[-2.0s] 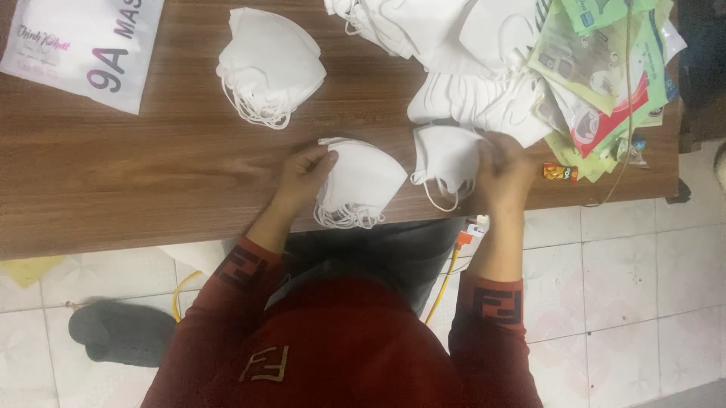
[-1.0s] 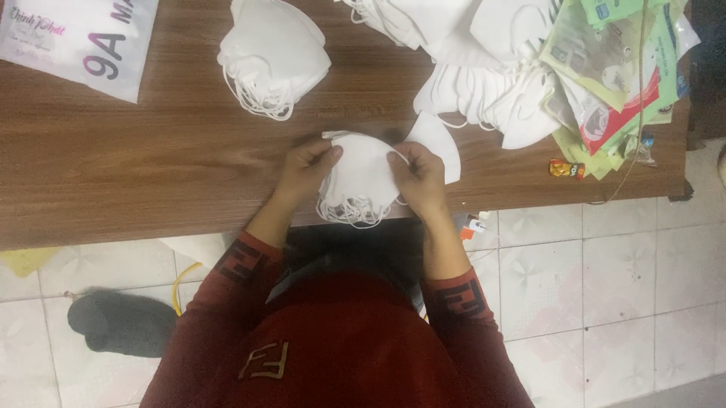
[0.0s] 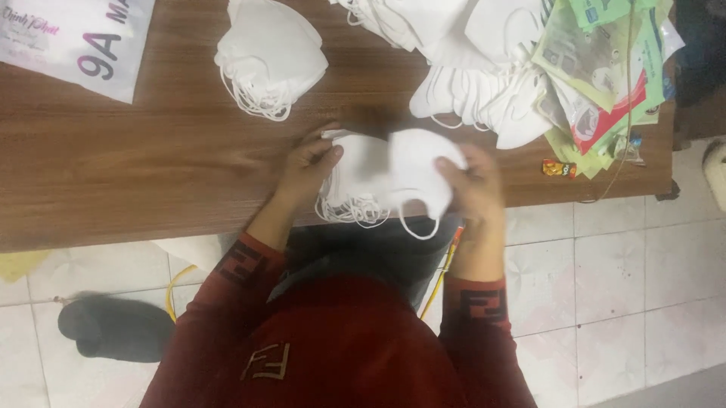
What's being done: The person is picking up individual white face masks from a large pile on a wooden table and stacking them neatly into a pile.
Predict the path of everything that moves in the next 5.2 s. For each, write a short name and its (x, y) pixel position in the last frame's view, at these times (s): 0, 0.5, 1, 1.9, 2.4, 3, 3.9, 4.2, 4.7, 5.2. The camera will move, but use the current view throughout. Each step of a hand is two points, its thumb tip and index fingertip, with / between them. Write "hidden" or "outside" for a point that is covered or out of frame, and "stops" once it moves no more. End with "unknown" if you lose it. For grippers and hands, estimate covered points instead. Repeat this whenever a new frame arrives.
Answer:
stack of white face masks: (358, 176) (361, 177) (323, 159) (359, 159) (356, 163) (357, 174) (356, 172) (355, 171) (357, 175) (357, 179)
white face mask: hidden hidden hidden hidden hidden hidden (441, 147) (441, 149) (374, 171) hidden
left hand: (339, 144)/(344, 144) (343, 149)/(347, 147) (255, 146)/(264, 140) (340, 146)/(342, 126) (338, 150)/(342, 131) (330, 140)/(345, 140) (340, 139)/(340, 156) (338, 142)/(339, 146) (340, 141)/(348, 149) (342, 146)/(351, 158)
right hand: (440, 157)/(445, 151) (378, 160)/(382, 159) (373, 145)/(378, 130) (460, 141)/(468, 123) (446, 149)/(466, 128) (396, 161)/(403, 153) (444, 154)/(467, 127) (471, 145)/(477, 145) (394, 154)/(398, 151) (382, 161)/(388, 155)

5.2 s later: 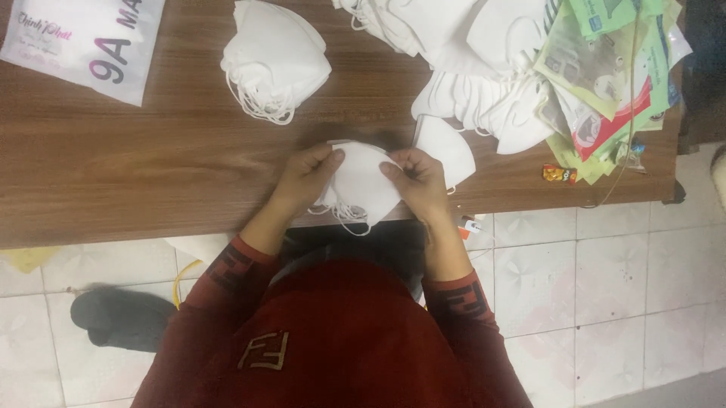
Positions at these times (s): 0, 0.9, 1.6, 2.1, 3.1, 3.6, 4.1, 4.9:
white face mask: (446, 148) (442, 155) (368, 176) hidden hidden hidden hidden hidden
white face mask: hidden hidden (446, 148) (446, 148) (441, 156) (379, 177) hidden hidden
left hand: (342, 152)/(351, 163) (326, 138)/(337, 147) (337, 147)/(343, 148) (342, 153)/(350, 155) (330, 145)/(336, 143) (341, 147)/(349, 147) (346, 151)/(353, 153) (339, 151)/(348, 151)
right hand: (382, 165)/(388, 160) (470, 155)/(477, 156) (389, 159)/(392, 155) (387, 161)/(390, 157) (467, 151)/(474, 151) (400, 160)/(404, 160) (388, 162)/(392, 160) (441, 156)/(458, 133)

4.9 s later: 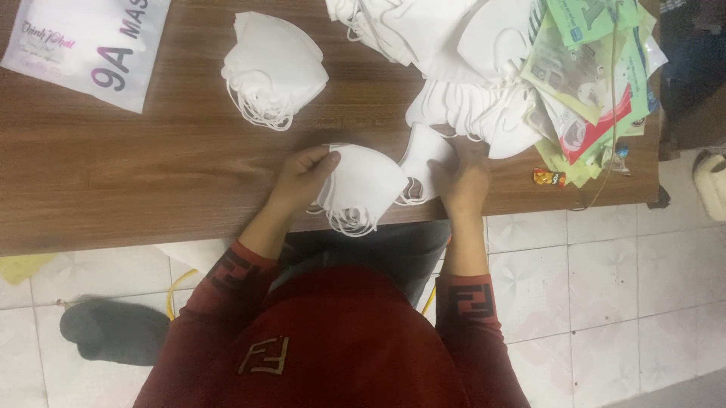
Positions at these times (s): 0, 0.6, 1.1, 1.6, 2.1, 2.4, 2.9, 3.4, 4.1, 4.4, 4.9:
stack of white face masks: (363, 186) (360, 181) (362, 189) (367, 187) (380, 192) (415, 188) (420, 174) (388, 188) (341, 178) (359, 186) (351, 180)
white face mask: (430, 159) (437, 182) (369, 185) hidden hidden hidden hidden hidden hidden hidden hidden
white face mask: hidden hidden (432, 150) (423, 159) (434, 158) (514, 151) (481, 177) (396, 188) hidden hidden hidden
left hand: (336, 156)/(344, 156) (336, 152)/(340, 153) (344, 157)/(350, 158) (346, 158)/(350, 157) (359, 159)/(364, 159) (396, 153)/(395, 150) (426, 139)/(426, 137) (364, 158)/(372, 152) (303, 148)/(296, 117) (338, 171)/(340, 153) (339, 169)/(340, 154)
right hand: (434, 161)/(450, 138) (468, 160)/(471, 158) (393, 164)/(391, 161) (435, 156)/(436, 155) (441, 163)/(454, 156) (524, 161)/(543, 165) (497, 175)/(505, 176) (409, 177)/(415, 176) (397, 178)/(406, 164) (434, 154)/(453, 137) (455, 149)/(460, 145)

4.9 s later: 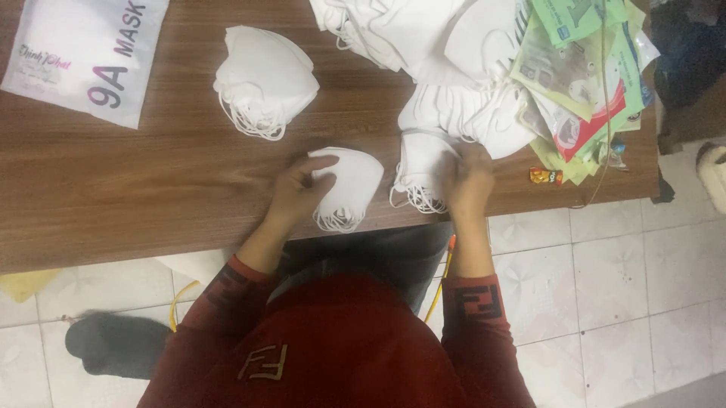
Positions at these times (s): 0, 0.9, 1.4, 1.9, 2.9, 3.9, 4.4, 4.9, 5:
stack of white face masks: (346, 187) (353, 195) (353, 196) (348, 191) (354, 196) stops
white face mask: hidden (428, 157) (428, 163) (413, 179) hidden hidden hidden hidden hidden
white face mask: hidden hidden hidden hidden (427, 163) (383, 190) hidden hidden hidden
left hand: (333, 177)/(335, 162) (334, 169)/(338, 174) (338, 168)/(342, 174) (333, 165)/(334, 174) (331, 167)/(338, 176) (336, 171)/(340, 174) (340, 174)/(342, 188) (330, 172)/(337, 176) (333, 173)/(338, 174)
right hand: (449, 153)/(454, 148) (429, 158)/(447, 147) (437, 162)/(455, 142) (439, 163)/(445, 160) (438, 160)/(455, 142) (402, 177)/(407, 172) (384, 183)/(386, 181) (427, 169)/(450, 145) (428, 168)/(449, 145)

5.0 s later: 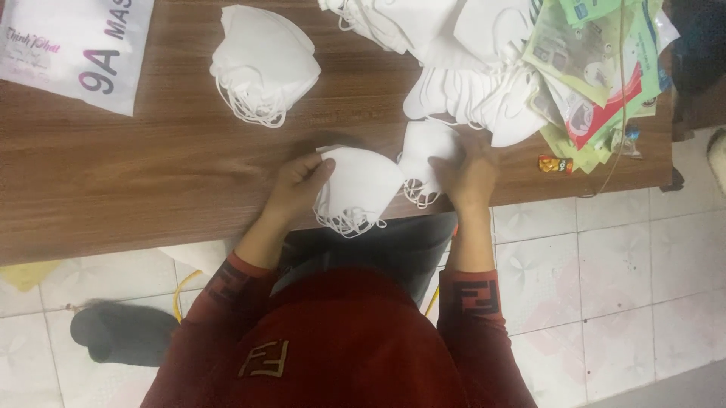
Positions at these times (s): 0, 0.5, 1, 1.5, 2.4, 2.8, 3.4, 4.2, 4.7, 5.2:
white face mask: (429, 152) (435, 154) (432, 150) (443, 154) (367, 186) hidden hidden hidden hidden hidden
white face mask: hidden hidden hidden hidden (448, 147) (434, 147) (445, 152) (370, 183) hidden hidden
right hand: (433, 156)/(456, 131) (452, 153)/(467, 147) (440, 152)/(459, 127) (478, 138)/(476, 131) (386, 167)/(381, 165) (445, 145)/(460, 139) (471, 149)/(470, 148) (386, 174)/(389, 173) (459, 151)/(479, 143) (471, 161)/(480, 158)

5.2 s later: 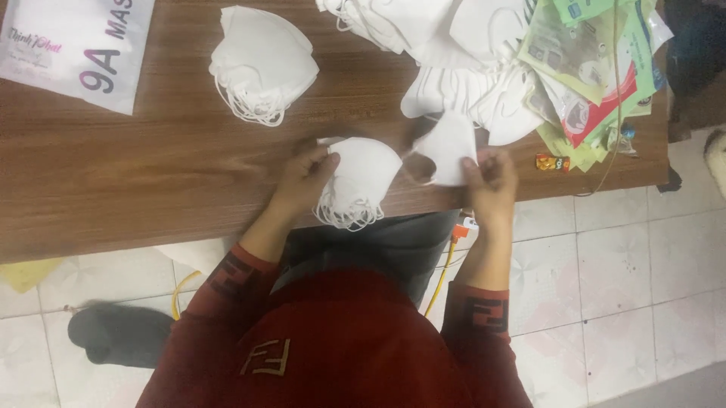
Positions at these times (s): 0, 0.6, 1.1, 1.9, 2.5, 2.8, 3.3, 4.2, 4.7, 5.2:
stack of white face masks: (358, 179) (359, 178) (330, 157) (352, 167) (359, 155) (358, 150) (355, 159) (362, 160) (364, 157) (357, 162)
white face mask: (449, 148) (364, 172) hidden hidden hidden hidden hidden hidden hidden hidden
white face mask: hidden hidden hidden hidden (428, 154) (445, 153) (363, 158) hidden hidden hidden
white face mask: hidden hidden hidden hidden hidden hidden (443, 155) (437, 157) (461, 148) (376, 157)
left hand: (340, 153)/(344, 156) (333, 158)/(341, 154) (288, 144)/(289, 143) (333, 158)/(338, 135) (339, 149)/(344, 122) (338, 133)/(341, 119) (349, 137)/(353, 131) (348, 137)/(351, 137) (346, 136)/(349, 135) (343, 140)/(350, 138)
right hand: (468, 160)/(477, 157) (383, 168)/(394, 150) (393, 150)/(402, 137) (422, 175)/(414, 154) (423, 160)/(456, 126) (455, 154)/(474, 144) (361, 159)/(380, 141) (436, 158)/(475, 124) (469, 142)/(488, 135) (384, 153)/(398, 150)

